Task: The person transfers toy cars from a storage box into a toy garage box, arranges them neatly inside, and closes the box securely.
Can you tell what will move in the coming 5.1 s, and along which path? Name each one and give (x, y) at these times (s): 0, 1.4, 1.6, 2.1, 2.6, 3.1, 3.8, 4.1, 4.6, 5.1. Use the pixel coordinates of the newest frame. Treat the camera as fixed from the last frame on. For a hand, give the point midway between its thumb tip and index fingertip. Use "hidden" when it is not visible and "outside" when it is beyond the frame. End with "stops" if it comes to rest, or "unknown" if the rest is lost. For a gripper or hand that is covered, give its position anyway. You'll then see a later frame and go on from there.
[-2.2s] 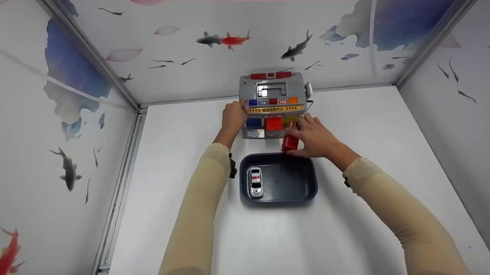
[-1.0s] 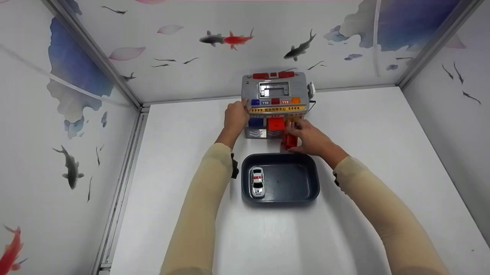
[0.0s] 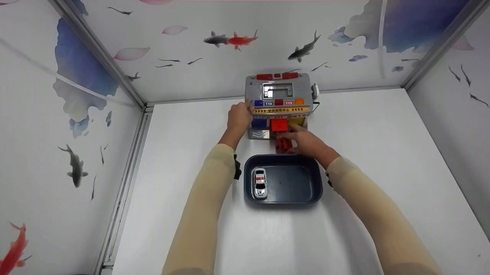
red toy fire truck: (283, 144) (282, 142) (282, 142) (278, 139) (277, 139) (277, 137) (276, 135) (276, 135) (276, 134) hidden

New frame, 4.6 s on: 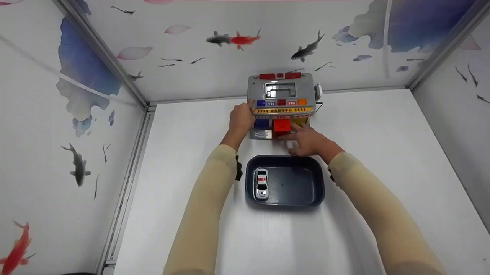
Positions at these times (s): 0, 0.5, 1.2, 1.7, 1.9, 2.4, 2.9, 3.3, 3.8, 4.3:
right hand: (287, 145) (287, 145) (290, 142) (290, 142) (290, 141) (295, 132) (281, 120) stops

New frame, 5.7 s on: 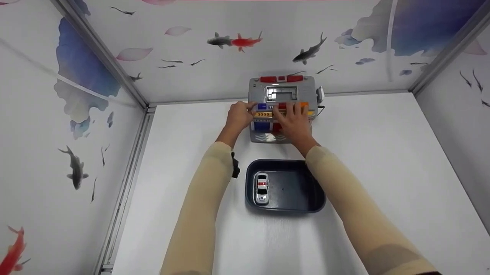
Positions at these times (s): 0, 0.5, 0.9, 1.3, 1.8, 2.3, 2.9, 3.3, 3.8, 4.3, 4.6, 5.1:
right hand: (280, 119) (282, 116) (282, 116) (282, 117) (278, 122) (279, 117) (270, 121) (271, 123) (267, 131) (264, 162) (263, 176) (262, 194)

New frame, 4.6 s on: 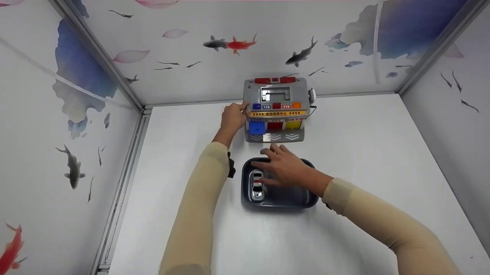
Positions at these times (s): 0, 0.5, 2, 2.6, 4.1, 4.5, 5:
white toy police car: (257, 186) (257, 186) (262, 174) (270, 154) (265, 146) (261, 145) (260, 144)
right hand: (258, 173) (258, 191) (261, 183) (268, 162) (265, 150) (262, 150) (260, 149)

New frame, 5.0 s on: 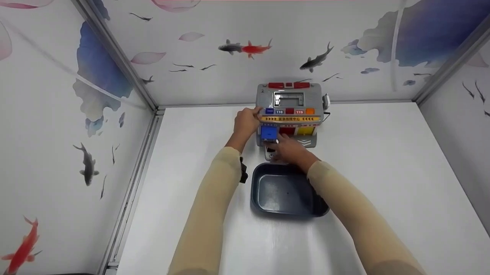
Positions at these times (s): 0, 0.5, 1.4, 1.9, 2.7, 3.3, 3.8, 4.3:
right hand: (271, 154) (272, 155) (278, 155) (279, 150) (278, 152) (280, 151) stops

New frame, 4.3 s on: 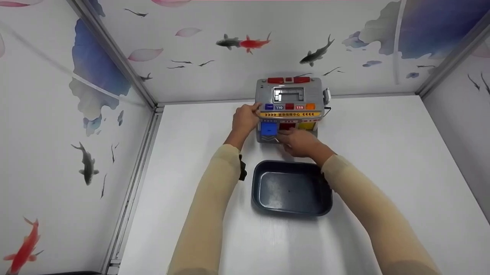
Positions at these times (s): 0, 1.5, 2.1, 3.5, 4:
right hand: (281, 144) (268, 125) (266, 123) (268, 118) (268, 117)

